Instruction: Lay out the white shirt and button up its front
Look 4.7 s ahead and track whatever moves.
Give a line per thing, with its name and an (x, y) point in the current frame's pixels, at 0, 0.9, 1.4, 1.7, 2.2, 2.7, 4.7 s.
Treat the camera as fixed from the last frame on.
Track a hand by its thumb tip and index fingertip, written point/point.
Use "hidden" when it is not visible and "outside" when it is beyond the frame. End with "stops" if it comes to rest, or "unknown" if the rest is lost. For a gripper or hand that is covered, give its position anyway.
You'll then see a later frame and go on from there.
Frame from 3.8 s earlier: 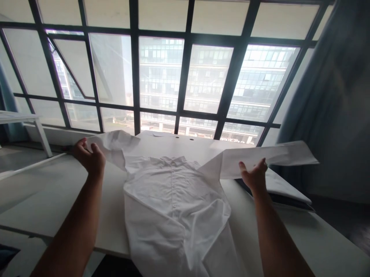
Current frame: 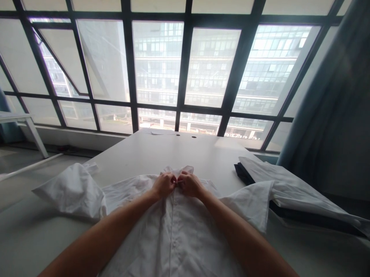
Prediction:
white button-up shirt: (172, 227) (173, 233) (174, 234) (175, 234) (175, 230) (176, 230) (127, 177)
left hand: (174, 183)/(176, 182) (175, 184)/(176, 187) (178, 193)/(179, 193) (175, 202)/(178, 200) (175, 182)/(179, 183) (177, 184)/(179, 185) (147, 167)/(144, 163)
right hand: (181, 183)/(178, 183) (180, 187)/(176, 187) (189, 178)/(189, 180) (184, 173)/(184, 175) (177, 179)/(180, 184) (182, 183)/(181, 187) (166, 172)/(167, 164)

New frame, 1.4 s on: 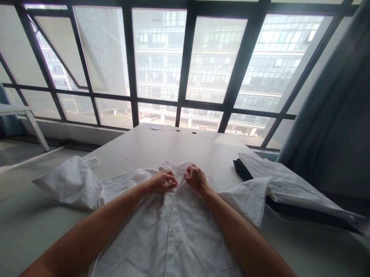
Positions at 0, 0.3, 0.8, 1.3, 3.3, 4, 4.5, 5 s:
white button-up shirt: (171, 225) (172, 225) (170, 223) (171, 219) (128, 164) (101, 174) (82, 210) (82, 210)
white button-up shirt: (294, 188) (294, 188) (294, 188) (294, 188) (294, 188) (289, 184) (208, 164) (188, 208)
left hand: (176, 187)/(177, 187) (173, 195)/(176, 193) (173, 176)/(177, 177) (175, 178)/(178, 179) (146, 161)/(143, 157) (147, 179)/(147, 171) (165, 162)/(175, 167) (170, 266)/(182, 247)
right hand: (188, 172)/(187, 174) (182, 168)/(182, 169) (176, 173)/(178, 178) (180, 177)/(179, 181) (165, 166)/(166, 158) (265, 175)/(263, 177) (198, 207)/(189, 195) (218, 192)/(217, 180)

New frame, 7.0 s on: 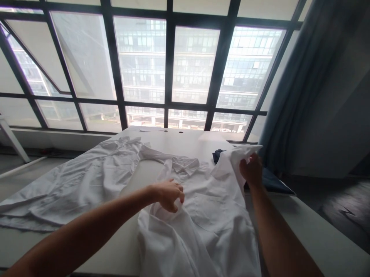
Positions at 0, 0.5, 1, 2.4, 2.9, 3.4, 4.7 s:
white button-up shirt: (199, 215) (184, 224) (157, 219) (154, 219) (156, 220) (155, 220) (151, 221)
right hand: (240, 156)/(244, 150) (204, 186)/(201, 181) (216, 164)/(216, 156) (175, 167)/(176, 170) (180, 165)/(178, 162) (164, 171)/(166, 173) (163, 195)/(163, 197)

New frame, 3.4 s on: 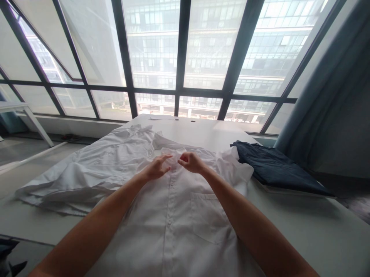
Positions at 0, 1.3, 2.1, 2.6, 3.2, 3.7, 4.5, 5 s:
left hand: (171, 167)/(173, 157) (171, 186)/(170, 186) (170, 175)/(166, 176) (170, 162)/(168, 166) (179, 186)/(170, 193) (171, 190)/(165, 190) (173, 194)/(168, 194) (169, 192)/(167, 192)
right hand: (179, 161)/(180, 163) (178, 186)/(178, 189) (180, 176)/(183, 179) (165, 187)/(177, 194) (173, 190)/(177, 197) stops

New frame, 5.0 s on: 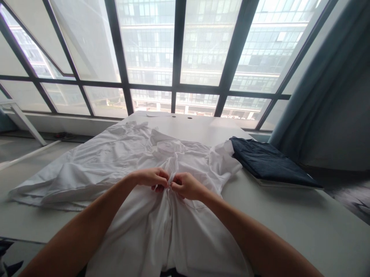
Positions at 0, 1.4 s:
left hand: (167, 188)/(164, 188) (139, 174)/(135, 169)
right hand: (172, 186)/(175, 191) (228, 166)/(228, 167)

